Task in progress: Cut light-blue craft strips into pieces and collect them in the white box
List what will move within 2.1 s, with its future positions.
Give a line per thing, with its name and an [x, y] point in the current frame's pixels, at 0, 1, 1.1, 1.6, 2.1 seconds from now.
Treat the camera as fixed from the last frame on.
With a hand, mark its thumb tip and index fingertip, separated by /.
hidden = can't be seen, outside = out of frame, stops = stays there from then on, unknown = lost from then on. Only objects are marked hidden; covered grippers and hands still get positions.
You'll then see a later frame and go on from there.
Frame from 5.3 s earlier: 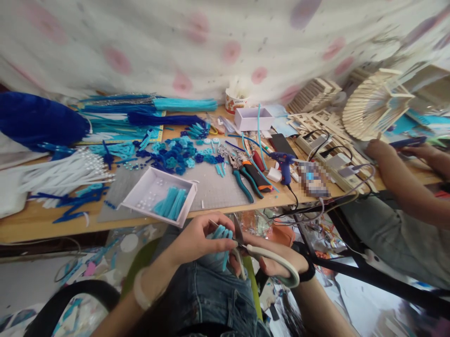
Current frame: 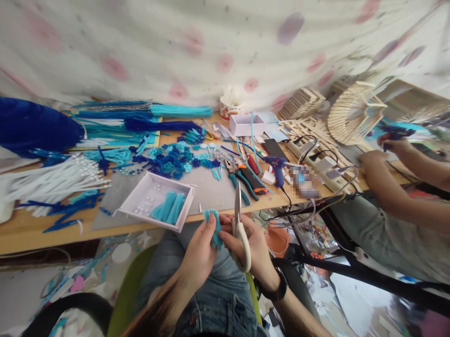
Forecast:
small bunch of light-blue craft strips: [214, 227] [211, 217] [210, 216] [215, 219] [215, 219]
left hand: [222, 213]/[227, 222] [219, 217]/[227, 212] [218, 216]/[225, 211] [226, 218]/[231, 224] [224, 221]/[219, 205]

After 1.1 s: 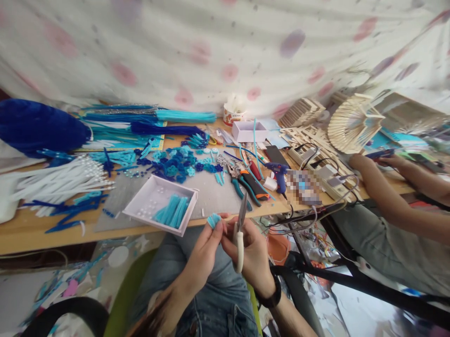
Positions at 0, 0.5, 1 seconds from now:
left hand: [222, 221]/[229, 216] [230, 223]/[235, 229] [228, 226]/[223, 210]

